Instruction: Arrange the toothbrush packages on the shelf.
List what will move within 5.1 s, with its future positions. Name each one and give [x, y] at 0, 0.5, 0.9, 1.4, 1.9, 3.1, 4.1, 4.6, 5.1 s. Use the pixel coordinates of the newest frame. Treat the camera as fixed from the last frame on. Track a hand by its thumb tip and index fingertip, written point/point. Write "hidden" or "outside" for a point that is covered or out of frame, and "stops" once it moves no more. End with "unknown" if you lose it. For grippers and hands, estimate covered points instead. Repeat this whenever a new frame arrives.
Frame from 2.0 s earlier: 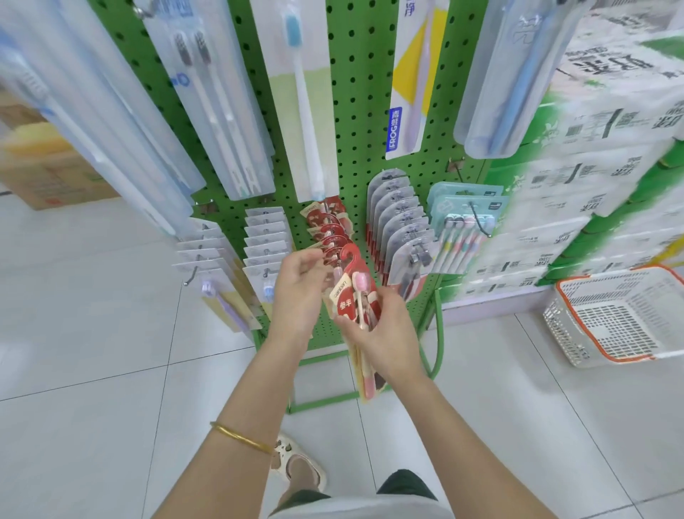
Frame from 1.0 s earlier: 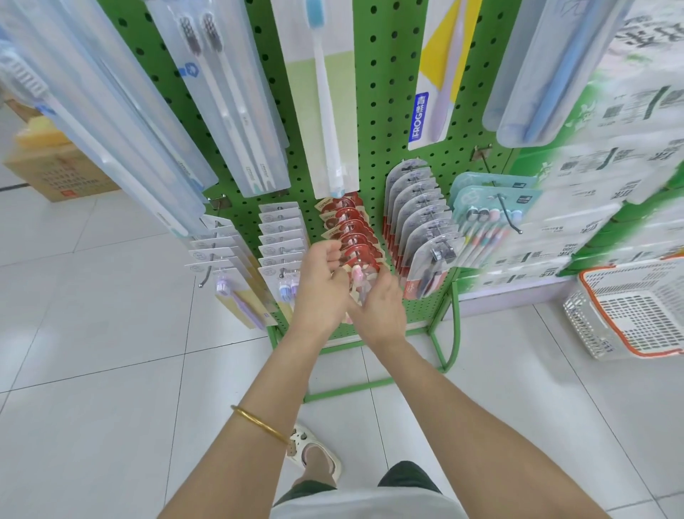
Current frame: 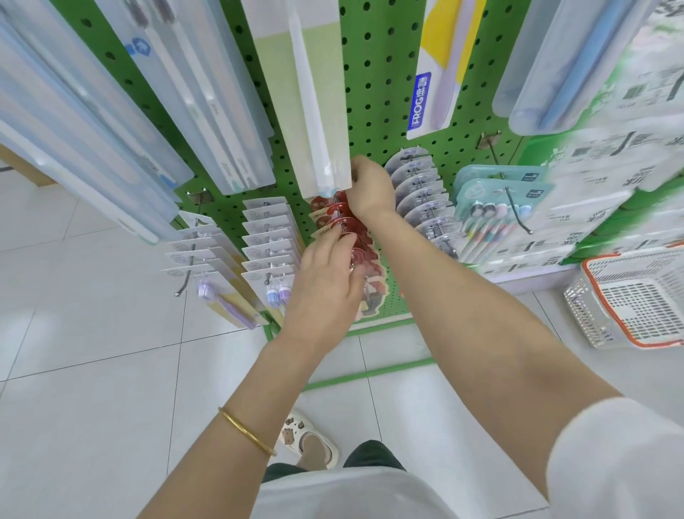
red and yellow shaped toothbrush pack: [336, 203] [346, 202] [380, 240] [483, 339] [496, 403] [541, 330] [465, 402] [397, 353] [358, 314]
left hand: [357, 260]/[350, 229] [349, 263]/[345, 227] [361, 278]/[356, 251] [490, 291]/[445, 247] [498, 305]/[485, 317] [530, 374]/[537, 375] [453, 273]/[467, 279] [355, 287]/[360, 279] [329, 291]/[327, 265]
right hand: [346, 175]/[343, 173] [358, 179]/[355, 180] [392, 197]/[390, 202] [523, 259]/[533, 267] [518, 344]/[506, 367] [552, 319]/[544, 318] [463, 386]/[429, 355] [357, 362]/[398, 311] [323, 323]/[378, 290]

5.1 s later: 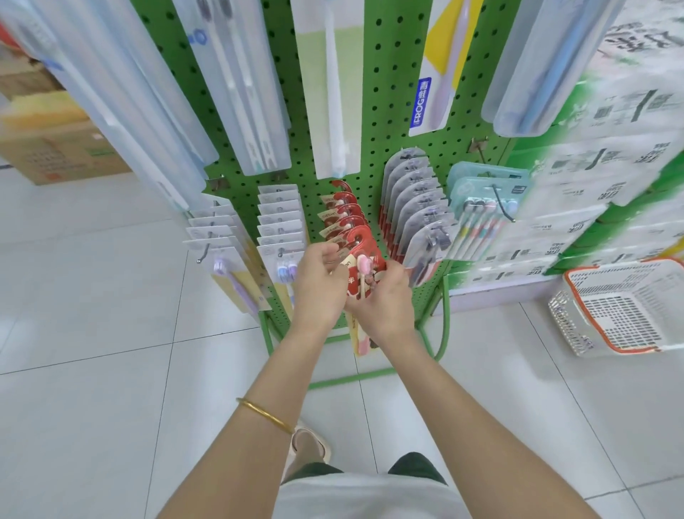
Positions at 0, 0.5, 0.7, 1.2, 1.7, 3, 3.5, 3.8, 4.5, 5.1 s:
red and yellow shaped toothbrush pack: [361, 287] [353, 261] [352, 256] [355, 261] [346, 264] stops
blue and purple toothbrush twin pack: [284, 280] [284, 280] [284, 280] [284, 280] [284, 280] [301, 320] [359, 374] [386, 375] [446, 334] [428, 331]
left hand: [336, 265]/[335, 243] [346, 262]/[341, 235] [341, 266]/[337, 239] [338, 276]/[335, 243] [285, 304]/[288, 276] [261, 292]/[274, 295] [331, 307]/[343, 332] [383, 324]/[370, 315] [436, 469]/[424, 343] [400, 443]/[418, 373]
right hand: [329, 297]/[379, 271] [341, 270]/[373, 260] [340, 266]/[373, 252] [337, 272]/[377, 248] [326, 301]/[335, 276] [310, 252]/[301, 258] [368, 336]/[363, 362] [392, 359]/[391, 367] [469, 323]/[469, 330] [434, 345]/[446, 336]

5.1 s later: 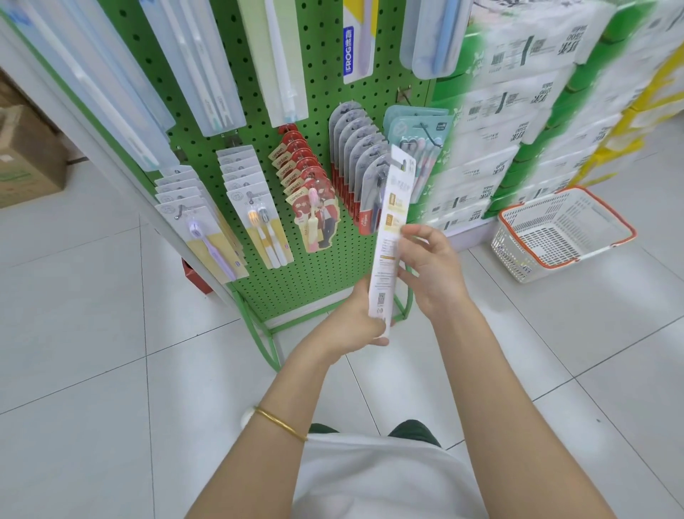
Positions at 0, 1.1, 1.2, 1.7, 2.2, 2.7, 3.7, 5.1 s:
blue and purple toothbrush twin pack: [390, 241] [340, 298] [331, 294] [289, 300] [272, 250] [267, 236] [258, 225] [258, 225]
orange and grey toothbrush twin pack: [263, 227] [263, 227] [263, 227] [263, 227] hidden hidden hidden [305, 280]
left hand: [384, 327]/[388, 273] [314, 225]/[323, 223] [308, 226]/[318, 221] [254, 232]/[268, 231] [226, 221]/[223, 205] [212, 199]/[222, 175] [219, 182]/[228, 181] [256, 233]/[262, 240]
right hand: [396, 244]/[403, 233] [356, 292]/[352, 281] [350, 288]/[345, 282] [270, 300]/[279, 284] [251, 266]/[291, 247] [252, 256]/[281, 245] [271, 241]/[285, 213] [308, 266]/[298, 267]

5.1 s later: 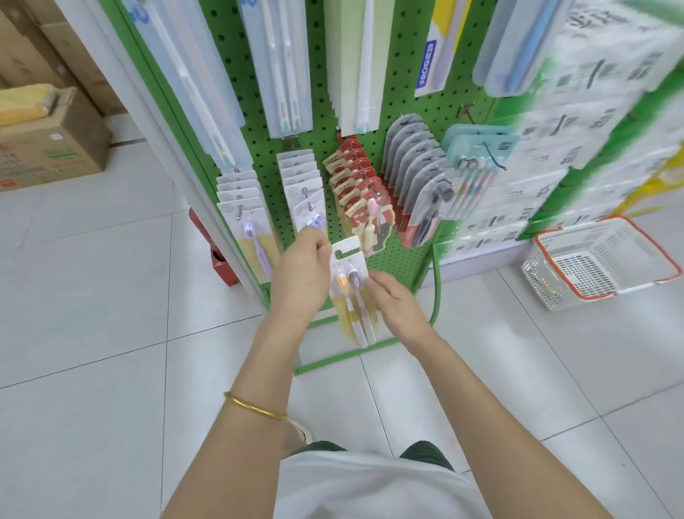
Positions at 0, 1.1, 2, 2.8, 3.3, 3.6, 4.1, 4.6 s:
orange and grey toothbrush twin pack: [354, 292] [468, 262] [446, 264] [401, 291] [344, 261] [323, 253] [315, 239] [314, 234]
left hand: [319, 243]/[324, 250] [464, 356]/[444, 259] [412, 346]/[443, 331] [380, 231]/[391, 225] [296, 229]/[300, 214] [274, 215]/[283, 195] [271, 188]/[282, 173] [280, 183]/[288, 178]
right hand: [363, 280]/[352, 280] [484, 237]/[482, 240] [451, 250]/[454, 246] [401, 278]/[375, 276] [315, 268]/[346, 245] [296, 264]/[336, 249] [289, 259]/[329, 247] [314, 257]/[340, 234]

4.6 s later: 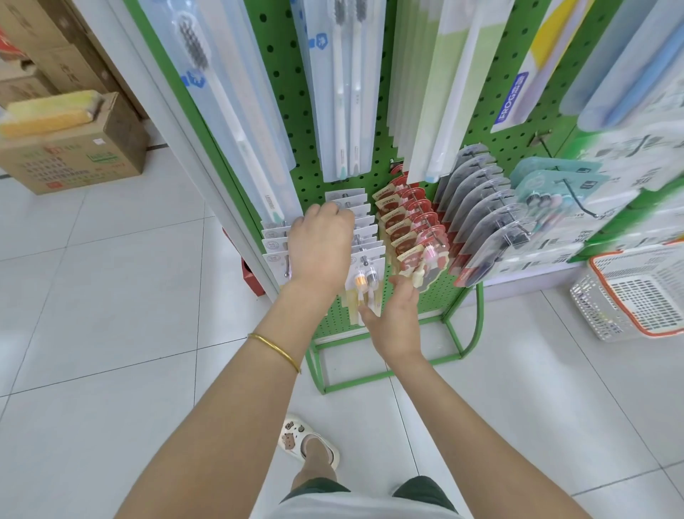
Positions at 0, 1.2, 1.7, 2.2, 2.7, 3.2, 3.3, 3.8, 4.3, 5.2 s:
blue and purple toothbrush twin pack: hidden hidden [452, 391] [510, 386] [541, 351] [538, 329] [532, 335] [499, 363] [443, 383] [370, 297]
left hand: [331, 229]/[338, 221] [314, 311]/[315, 290] [412, 315]/[421, 327] [513, 307]/[469, 265] [544, 446]/[521, 327] [521, 441]/[514, 341] [509, 433]/[529, 372] [487, 293]/[478, 277] [440, 289]/[445, 274] [318, 241]/[334, 221]
right hand: [361, 305]/[390, 279] [377, 328]/[405, 296] [464, 347]/[450, 363] [508, 334]/[498, 340] [545, 308]/[532, 308] [565, 306]/[535, 309] [545, 319]/[546, 306] [509, 348]/[502, 332] [458, 377]/[409, 335] [344, 310]/[381, 294]

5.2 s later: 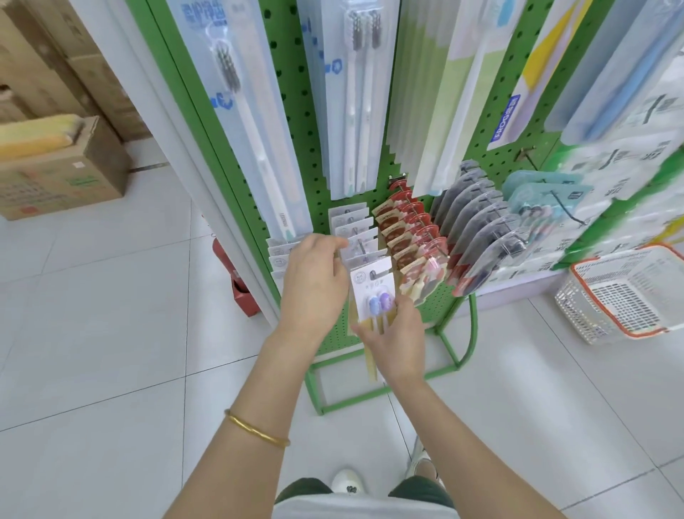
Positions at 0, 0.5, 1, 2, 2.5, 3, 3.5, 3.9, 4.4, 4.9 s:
blue and purple toothbrush twin pack: [377, 310] [371, 297] stops
blue and purple toothbrush twin pack: hidden hidden hidden [348, 256] [407, 357] [486, 391] [562, 366] [583, 350] [554, 345] [521, 375]
left hand: [327, 256]/[341, 236] [328, 246]/[337, 224] [334, 233]/[336, 234] [324, 297]/[320, 279] [377, 348]/[374, 338] [454, 290]/[455, 281] [579, 381]/[548, 318] [597, 465]/[559, 348] [546, 417]/[552, 389] [515, 321]/[519, 322]
right hand: [351, 324]/[386, 306] [348, 313]/[382, 293] [361, 313]/[391, 282] [368, 334]/[400, 298] [411, 365]/[417, 328] [486, 358]/[485, 380] [576, 329]/[575, 335] [598, 320]/[604, 329] [565, 331]/[577, 319] [536, 354]/[518, 336]

